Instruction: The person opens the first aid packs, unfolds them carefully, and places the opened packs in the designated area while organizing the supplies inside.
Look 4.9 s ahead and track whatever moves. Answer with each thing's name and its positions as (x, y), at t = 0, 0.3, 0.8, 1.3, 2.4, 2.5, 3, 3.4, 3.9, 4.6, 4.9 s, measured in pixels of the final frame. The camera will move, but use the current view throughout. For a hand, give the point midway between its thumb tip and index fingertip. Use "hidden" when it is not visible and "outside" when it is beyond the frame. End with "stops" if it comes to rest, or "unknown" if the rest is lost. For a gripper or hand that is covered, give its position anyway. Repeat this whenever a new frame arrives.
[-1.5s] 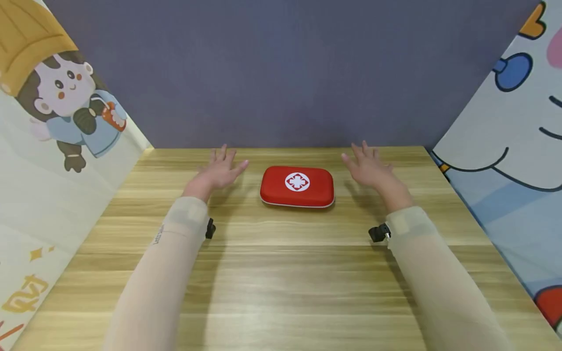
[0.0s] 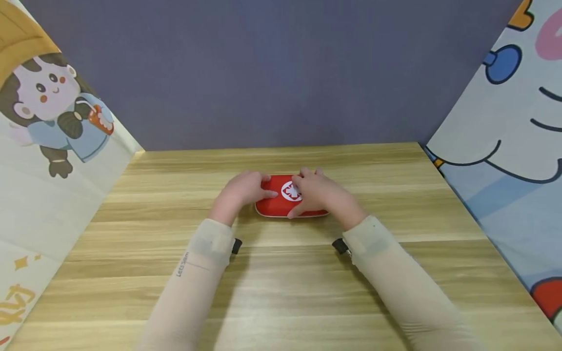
left hand: (275, 187) (276, 190) (267, 179) (266, 181) (264, 186) (263, 187) (255, 192) (247, 212) (247, 223) (254, 229) (256, 229)

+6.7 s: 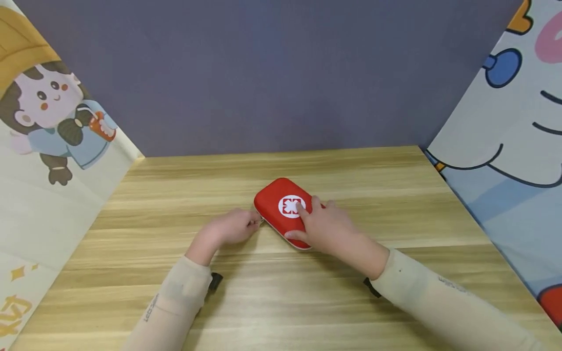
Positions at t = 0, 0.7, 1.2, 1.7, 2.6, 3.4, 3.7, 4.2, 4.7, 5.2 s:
red zippered first aid case: (292, 212) (294, 213) (295, 214) (295, 212) (297, 208) (297, 209) (296, 206) (294, 200) stops
left hand: (253, 231) (261, 227) (260, 230) (266, 245) (288, 284) (281, 251) (270, 240) (257, 214) (254, 225) (259, 239)
right hand: (296, 222) (300, 233) (298, 236) (298, 235) (301, 241) (303, 242) (305, 231) (294, 216) (291, 215) (289, 215)

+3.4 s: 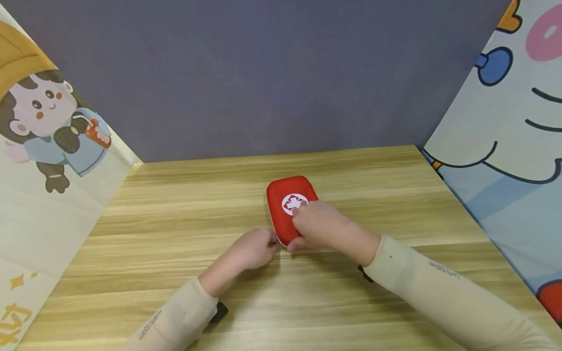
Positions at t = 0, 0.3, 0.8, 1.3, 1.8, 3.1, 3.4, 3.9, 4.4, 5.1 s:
red zippered first aid case: (294, 211) (293, 208) (292, 202) (290, 202) (290, 202) (291, 202) (291, 202) (296, 202) (293, 203) (293, 222)
left hand: (280, 253) (268, 242) (254, 217) (252, 228) (257, 242) (288, 252) (288, 254) (274, 247) (280, 245) (276, 216)
right hand: (300, 244) (302, 232) (291, 218) (288, 217) (287, 217) (290, 221) (291, 222) (284, 225) (283, 225) (302, 232)

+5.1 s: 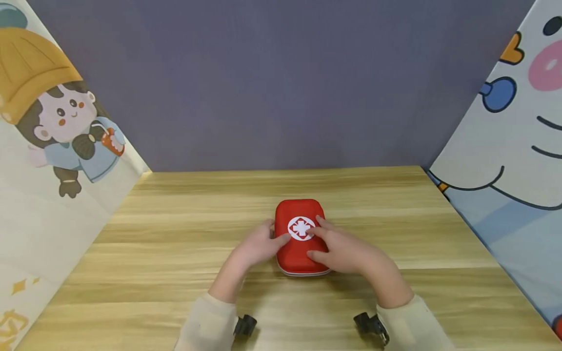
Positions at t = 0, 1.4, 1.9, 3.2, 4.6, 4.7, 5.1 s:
red zippered first aid case: (301, 236) (301, 230) (309, 233) (314, 236) stops
left hand: (284, 229) (289, 220) (288, 221) (267, 230) (268, 225) stops
right hand: (310, 246) (297, 236) (327, 217) (366, 248) (342, 217) (341, 217) (337, 212)

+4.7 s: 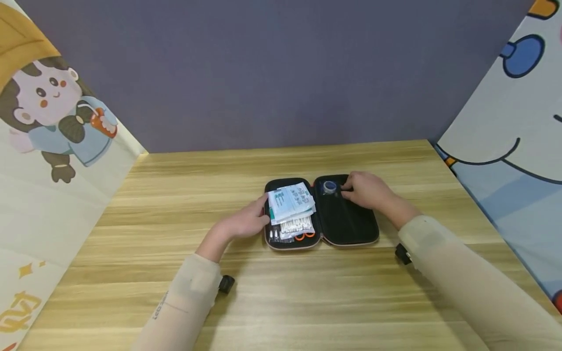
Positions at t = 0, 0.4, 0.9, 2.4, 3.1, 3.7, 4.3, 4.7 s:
light blue and white medical packets: (291, 203) (291, 203) (289, 203) (368, 207) (344, 215) (341, 216) (333, 231) (333, 231)
right hand: (345, 192) (341, 187) (306, 199) (389, 208) (364, 218) (369, 213) (327, 202) (298, 202)

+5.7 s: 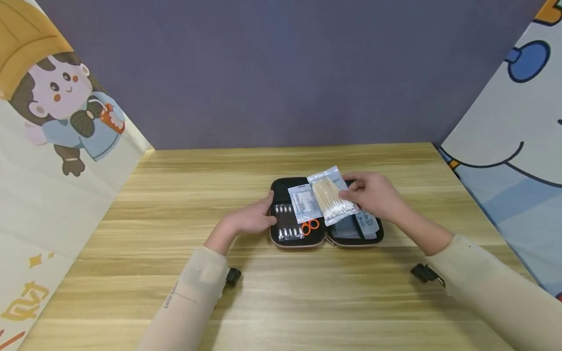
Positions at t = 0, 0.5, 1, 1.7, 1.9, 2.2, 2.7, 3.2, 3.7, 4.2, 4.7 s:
clear bag of wooden cotton swabs: (332, 196) (376, 203) (373, 211) (363, 217) (352, 219) (345, 223) stops
right hand: (344, 186) (389, 195) (385, 204) (372, 211) (366, 212) (358, 218) (359, 229) (362, 228) (357, 216) (316, 203) (311, 200)

